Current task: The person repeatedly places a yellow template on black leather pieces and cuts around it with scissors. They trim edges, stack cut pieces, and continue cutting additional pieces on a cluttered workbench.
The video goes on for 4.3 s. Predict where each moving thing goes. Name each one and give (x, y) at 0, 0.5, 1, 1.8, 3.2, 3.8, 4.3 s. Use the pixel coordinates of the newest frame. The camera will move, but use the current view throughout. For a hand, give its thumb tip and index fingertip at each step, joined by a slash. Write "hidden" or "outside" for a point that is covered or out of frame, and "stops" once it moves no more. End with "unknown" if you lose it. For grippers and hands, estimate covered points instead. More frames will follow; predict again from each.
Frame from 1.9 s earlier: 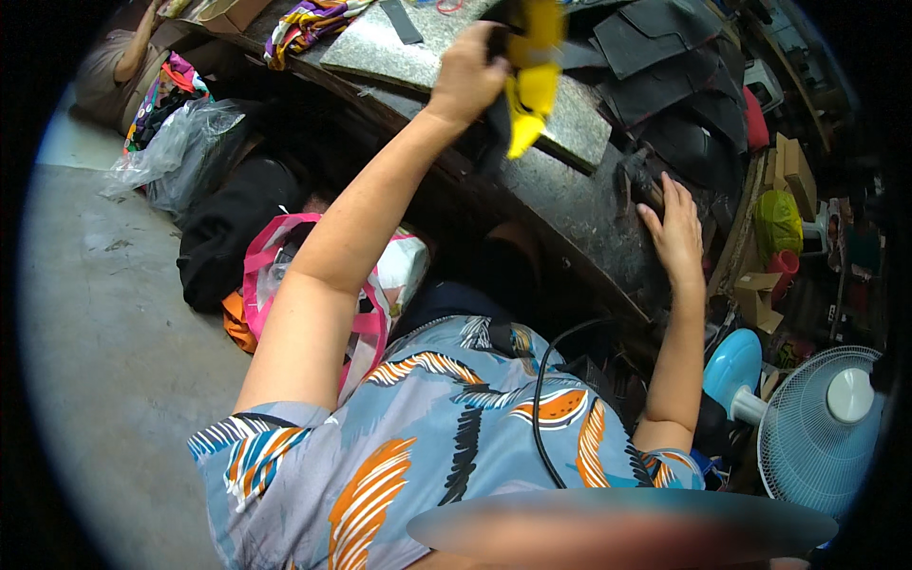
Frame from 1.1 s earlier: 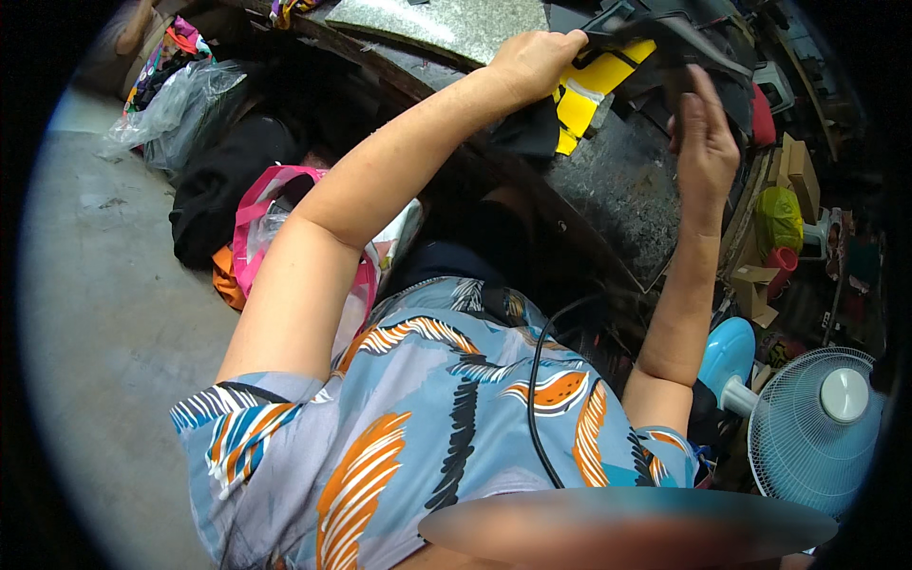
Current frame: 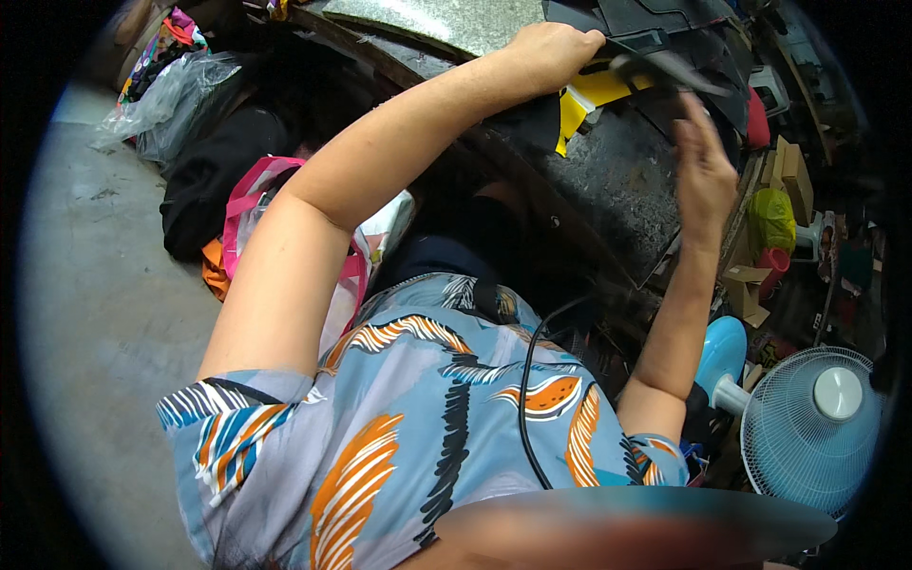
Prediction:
cobbler's hammer with dark handle: (677, 91) (716, 98) (613, 91) (623, 106) (638, 149) stops
black leather piece with yellow lining: (587, 85) (590, 79) (586, 79) (579, 78) (609, 37) (658, 8) (673, 5)
left hand: (582, 59)/(591, 47) (569, 57)/(579, 42) (564, 58)/(575, 41) (569, 53)/(579, 39) (582, 18)/outside (716, 99)/(735, 64) outside
right hand: (674, 127)/(681, 101) (710, 134)/(725, 109) (626, 110)/(635, 88) (640, 117)/(645, 98) (642, 175)/(656, 150) stops

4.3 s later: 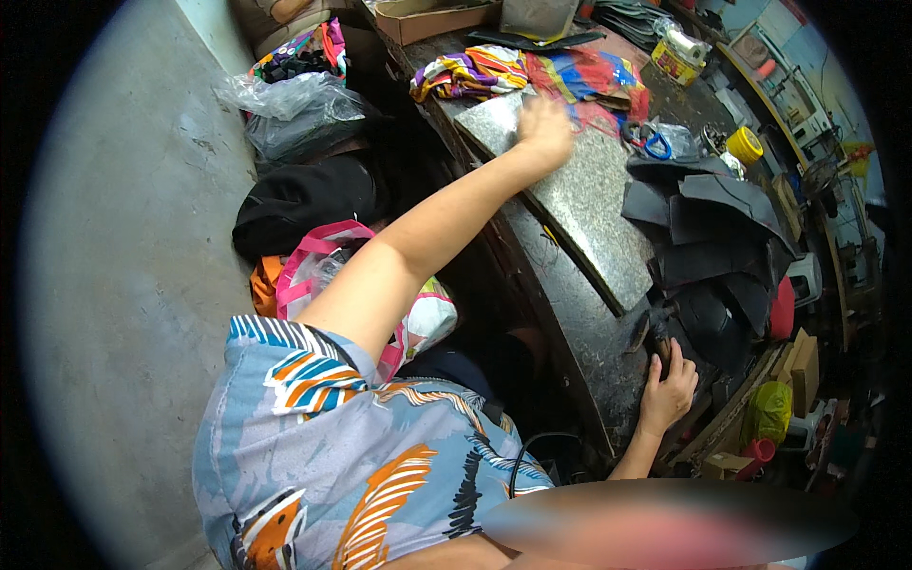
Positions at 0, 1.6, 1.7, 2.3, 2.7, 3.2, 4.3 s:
black leather piece with yellow lining: (534, 38) (534, 38) (534, 38) (536, 43) (589, 204) (599, 223) (623, 269)
small black leather strip: (529, 97) (610, 163) stops
left hand: (565, 128)/(558, 105) (586, 67)/(569, 47) (587, 66)/(570, 47) (596, 67)/(583, 48) (532, 233)/(547, 232) (592, 223)/(595, 196) (595, 228)/(617, 208)
right hand: (658, 359)/(676, 341) (656, 365)/(674, 348) (656, 365)/(674, 348) (657, 364)/(674, 347) (658, 358)/(675, 344) (658, 353)/(675, 340) (604, 279)/(611, 251)

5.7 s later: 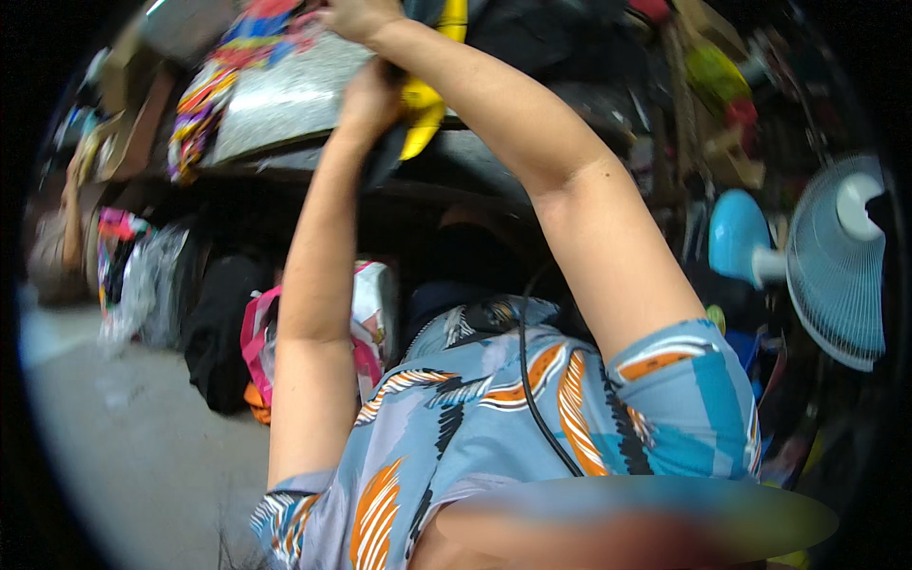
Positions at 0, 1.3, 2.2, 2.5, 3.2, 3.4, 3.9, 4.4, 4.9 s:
cobbler's hammer with dark handle: (598, 125) (598, 125) (455, 68) (448, 84) (470, 64) (484, 67) (506, 21) (448, 80) (476, 79)
black leather piece with yellow lining: (419, 88) (413, 80) (441, 77) (441, 76) (441, 75) (443, 77) (443, 71) (434, 71) (452, 85)
left hand: (400, 80)/(400, 61) (409, 82)/(396, 64) (405, 69)/(408, 56) (410, 70)/(410, 56) (420, 58)/(417, 47) (428, 57)/(424, 45) (415, 66)/(411, 47) (404, 69)/(401, 52) (433, 70)/(429, 53)
right hand: (302, 20)/outside (693, 153)/(699, 131) (491, 72)/(482, 47) (475, 85)/(468, 58) (507, 74)/(498, 38) (515, 75)/(509, 46) (529, 48)/(527, 14) (469, 80)/(465, 52) (502, 88)/(498, 64)

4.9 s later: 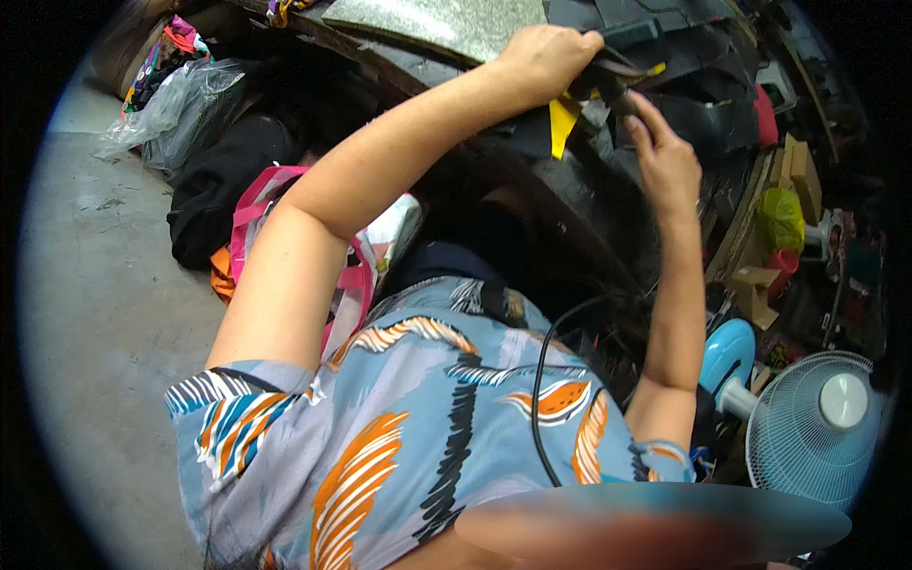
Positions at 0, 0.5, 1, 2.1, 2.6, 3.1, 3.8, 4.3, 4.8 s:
cobbler's hammer with dark handle: (616, 95) (649, 135) (653, 175) (687, 222) stops
black leather piece with yellow lining: (584, 85) (573, 60) (485, 28) (579, 145) (582, 155) (575, 157) (573, 166) (568, 173) (581, 192)
left hand: (577, 62)/(583, 47) (556, 38)/(560, 21) (489, 1)/(546, 16) (591, 109)/(597, 101) (580, 106)/(594, 117) (572, 78)/(589, 95) (554, 73)/(585, 96) (569, 129)/(576, 127) (569, 121)/(586, 126)
right hand: (628, 118)/(635, 95) (655, 156)/(662, 135) (658, 199)/(669, 165) (631, 110)/(615, 107) (621, 113)/(605, 105) (622, 119)/(601, 96) (611, 133)/(592, 98) (604, 129)/(588, 117) (623, 119)/(603, 119)

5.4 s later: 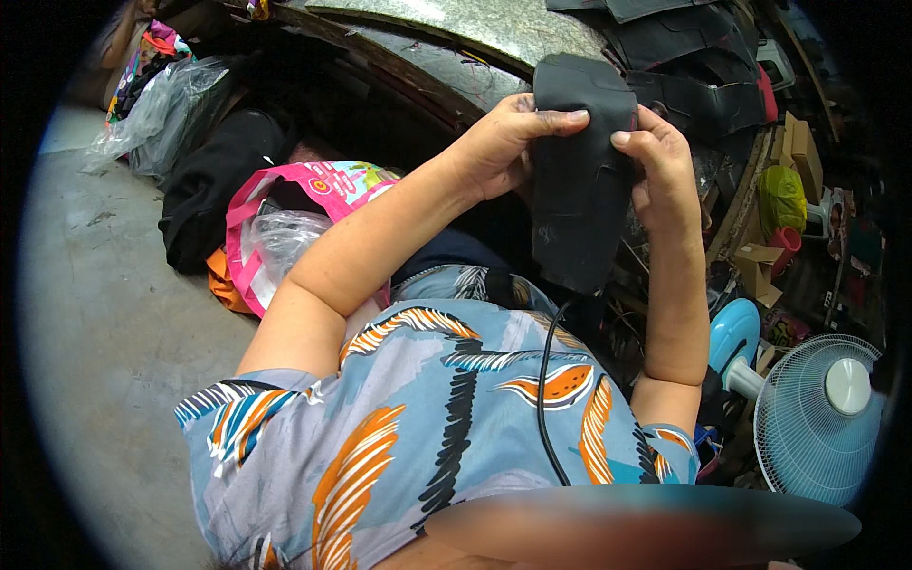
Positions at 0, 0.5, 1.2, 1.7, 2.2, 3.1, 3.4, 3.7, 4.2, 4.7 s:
black leather piece with yellow lining: (658, 7) (658, 7) (658, 7) (658, 7) (658, 7) (668, 14) (670, 13) (655, 19) outside outside
black leather piece with yellow lining: (581, 168) (595, 122) (768, 49) (722, 46) (712, 41) (720, 43) (718, 48) (707, 40) (618, 8) outside
stack of black leather pieces: (658, 31) (658, 31) (658, 31) (658, 31) (658, 31) (634, 8) (634, 10) (623, 13) (530, 16) outside
left hand: (582, 113)/(592, 115) (580, 75)/(599, 88) (578, 50)/(567, 39) (579, 50)/(569, 44) (575, 48)/(565, 39) outside outside outside outside outside
right hand: (615, 132)/(596, 103) (614, 158)/(610, 121) (805, 62)/(814, 62) (746, 68)/(760, 62) (744, 147)/(770, 154) (733, 50)/(731, 59) (718, 45)/(721, 51) (716, 35)/(718, 40) outside outside

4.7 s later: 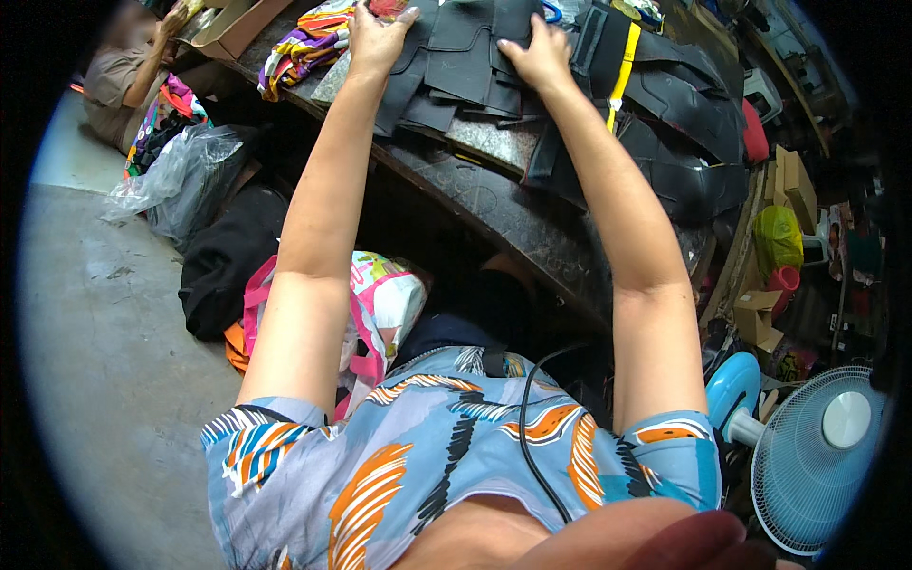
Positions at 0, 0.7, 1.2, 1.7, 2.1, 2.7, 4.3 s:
black leather piece with yellow lining: (463, 47) (470, 6) (470, 6) (470, 6) hidden hidden hidden
black leather piece with yellow lining: (591, 93) (584, 101) (583, 94) (613, 27) outside (457, 9) (457, 9)
stack of black leather pieces: (435, 74) (422, 57) stops
left hand: (413, 2)/outside (540, 73)/(511, 22) (538, 197)/(541, 156) (503, 97)/(488, 51) (474, 40)/(457, 19) (510, 89)/(504, 59) (501, 80)/(478, 32)
right hand: (493, 42)/(539, 15) (613, 97)/(620, 65) (585, 111)/(611, 87) (638, 19)/outside (487, 23)/(475, 16) (545, 10)/(536, 2) (534, 12)/(556, 18)

